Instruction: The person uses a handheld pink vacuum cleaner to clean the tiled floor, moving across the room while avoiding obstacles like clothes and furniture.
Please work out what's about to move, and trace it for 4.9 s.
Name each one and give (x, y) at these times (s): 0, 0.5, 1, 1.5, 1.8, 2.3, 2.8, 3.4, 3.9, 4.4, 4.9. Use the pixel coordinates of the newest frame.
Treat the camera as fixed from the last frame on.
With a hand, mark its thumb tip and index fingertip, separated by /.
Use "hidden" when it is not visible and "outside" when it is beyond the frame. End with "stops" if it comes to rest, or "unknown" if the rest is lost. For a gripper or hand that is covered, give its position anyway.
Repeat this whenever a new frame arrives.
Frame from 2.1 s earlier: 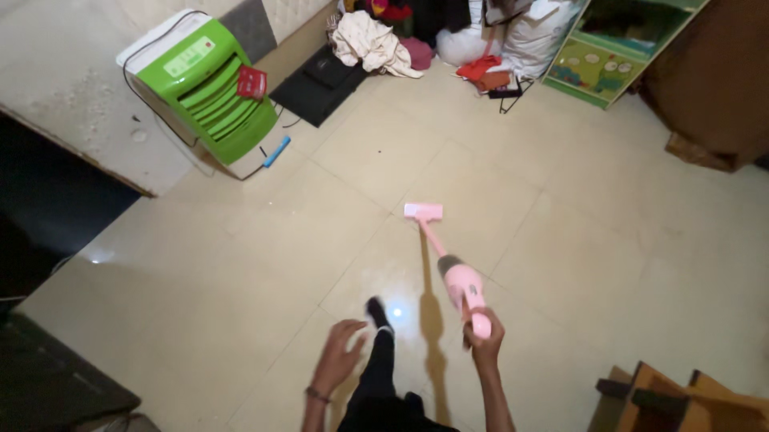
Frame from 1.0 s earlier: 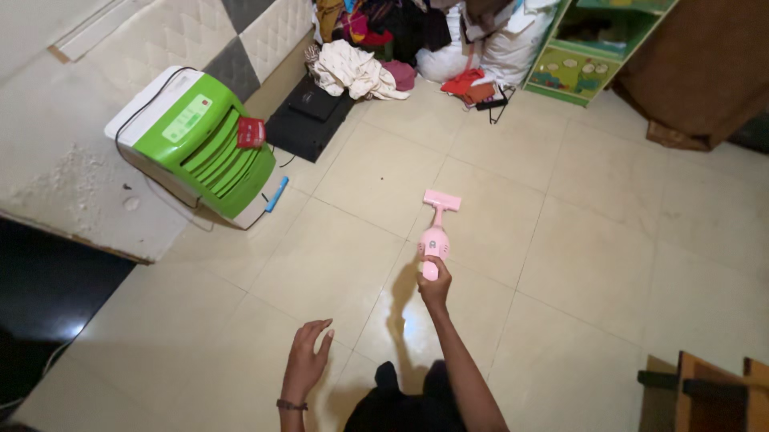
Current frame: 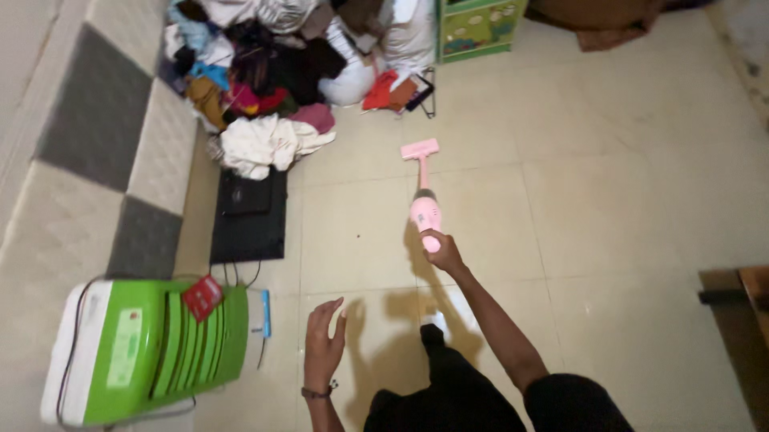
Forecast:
pink handheld vacuum cleaner: (424, 206) (424, 244) (393, 321) outside outside (404, 420) (445, 312) (490, 223) (566, 137) (617, 56) (643, 11)
left hand: (343, 317)/(339, 303) (329, 304)/(331, 291) (329, 372)/(335, 352) outside outside outside (417, 378)/(423, 324) (490, 269)/(481, 225) (566, 177)/(558, 136) (615, 95)/(601, 67) (631, 42)/(631, 11)
right hand: (426, 248)/(420, 237) (428, 296)/(422, 282) (365, 371)/(365, 354) outside outside outside (423, 340)/(434, 334) (475, 248)/(504, 237) (616, 210)/(631, 209) (673, 162)/(678, 166) (706, 101)/(709, 97)

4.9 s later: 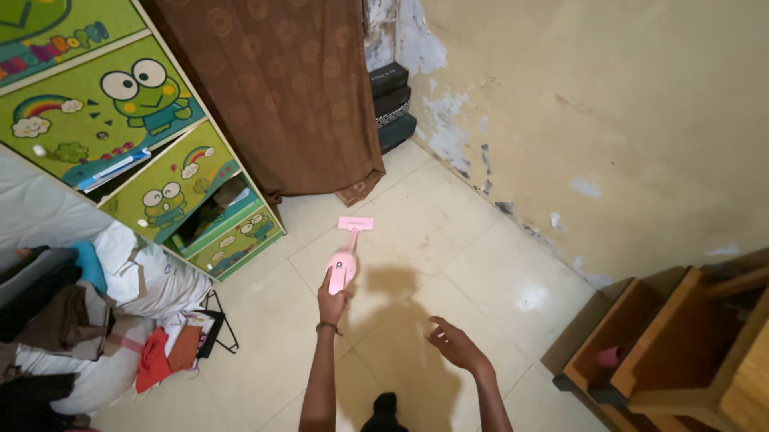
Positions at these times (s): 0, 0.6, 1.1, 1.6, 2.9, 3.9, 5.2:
pink handheld vacuum cleaner: (342, 262) (379, 371) outside outside outside outside outside
left hand: (349, 293)/(334, 263) (393, 426)/(370, 383) outside outside outside outside outside
right hand: (430, 338)/(432, 319) outside/(487, 409) outside outside outside outside outside

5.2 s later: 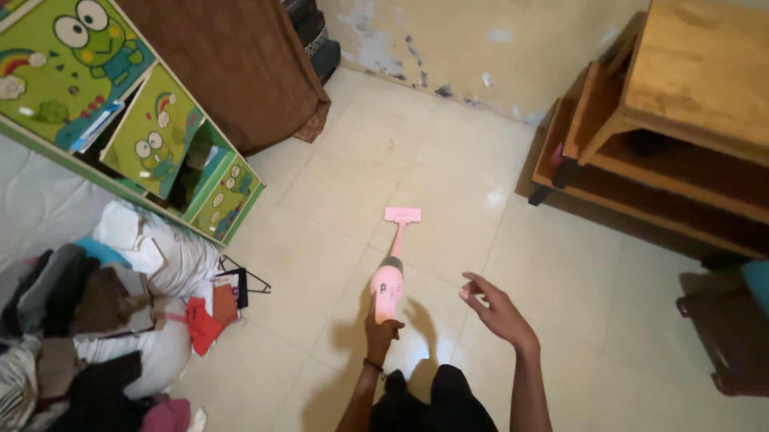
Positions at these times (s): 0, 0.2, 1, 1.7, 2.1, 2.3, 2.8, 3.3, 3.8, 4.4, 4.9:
pink handheld vacuum cleaner: (388, 276) (389, 267) (429, 140) (417, 202) (421, 277) (438, 323) (533, 388) (554, 410) (534, 384) (442, 305) (396, 237)
left hand: (397, 326)/(377, 291) (400, 313)/(379, 279) (436, 172)/(428, 147) (424, 240)/(412, 211) (447, 330)/(420, 298) (464, 365)/(426, 345) (559, 414)/(527, 397) outside/(559, 425) (551, 411)/(547, 400) (454, 324)/(441, 321) (408, 255)/(397, 253)
right hand: (464, 298)/(465, 280) (474, 300)/(476, 284) (503, 157)/(505, 152) (505, 193)/(499, 185) (526, 253)/(514, 242) (549, 277)/(534, 264) (675, 366)/(651, 344) (750, 418)/(725, 392) (697, 373)/(674, 352) (582, 278)/(561, 263) (497, 213)/(483, 205)

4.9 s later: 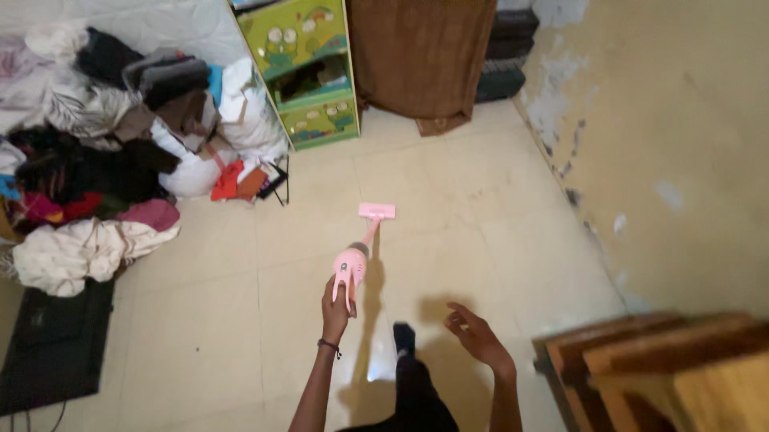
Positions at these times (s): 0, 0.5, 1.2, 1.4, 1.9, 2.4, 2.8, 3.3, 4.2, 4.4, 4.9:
pink handheld vacuum cleaner: (351, 263) (376, 172) (380, 214) (351, 259) (306, 360) outside outside outside (291, 374) (304, 343) (343, 253)
left hand: (341, 285)/(342, 275) (372, 179)/(369, 177) (382, 226)/(375, 220) (349, 277)/(348, 267) (296, 390)/(308, 387) outside outside outside (272, 402)/(287, 395) (285, 368)/(298, 364) (326, 269)/(336, 271)
right hand: (449, 328)/(449, 309) (461, 217)/(462, 204) (454, 262)/(458, 246) (417, 312)/(422, 292) (401, 410)/(410, 380) outside outside outside outside (418, 422)/(429, 398) (436, 310)/(445, 291)

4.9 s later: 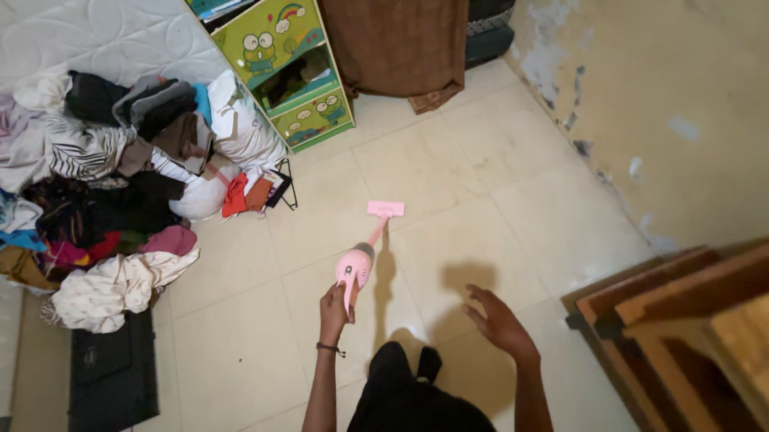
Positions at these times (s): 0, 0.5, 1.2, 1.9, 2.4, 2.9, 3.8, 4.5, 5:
pink handheld vacuum cleaner: (354, 265) (373, 180) (377, 104) (398, 170) (399, 244) (397, 383) (370, 414) (362, 273) (366, 169)
left hand: (340, 286)/(351, 285) (369, 202)/(377, 205) (376, 113)/(384, 122) (403, 185)/(403, 187) (411, 261)/(399, 261) (404, 420)/(405, 409) outside (356, 298)/(367, 305) (363, 186)/(371, 194)
right hand: (464, 310)/(469, 287) (488, 226)/(492, 214) (464, 108)/(466, 98) (476, 182)/(473, 168) (488, 250)/(483, 234) (480, 393)/(467, 365) (494, 401)/(489, 373) (466, 299)/(462, 281) (462, 185)/(465, 168)

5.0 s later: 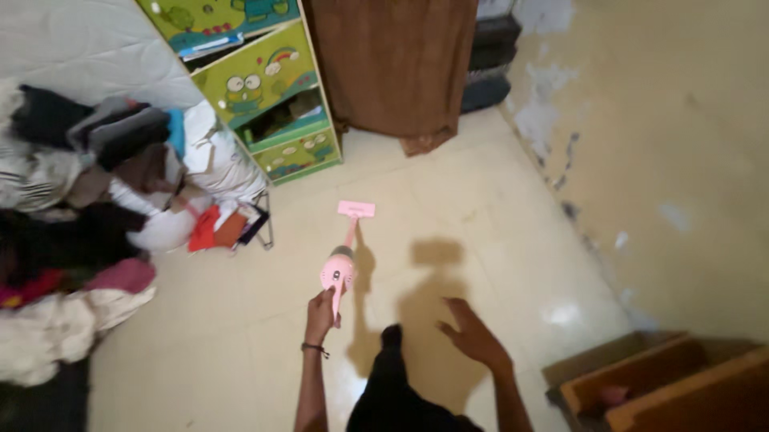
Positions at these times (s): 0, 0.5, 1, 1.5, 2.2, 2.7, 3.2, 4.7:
pink handheld vacuum cleaner: (338, 268) (336, 208) (327, 218) (340, 274) outside outside outside outside
left hand: (331, 290)/(341, 295) (331, 226)/(338, 230) (315, 236)/(326, 247) (339, 292)/(346, 297) outside outside outside outside
right hand: (439, 326)/(446, 301) (396, 236)/(402, 217) (394, 235)/(400, 217) (436, 333)/(440, 305) outside outside outside outside

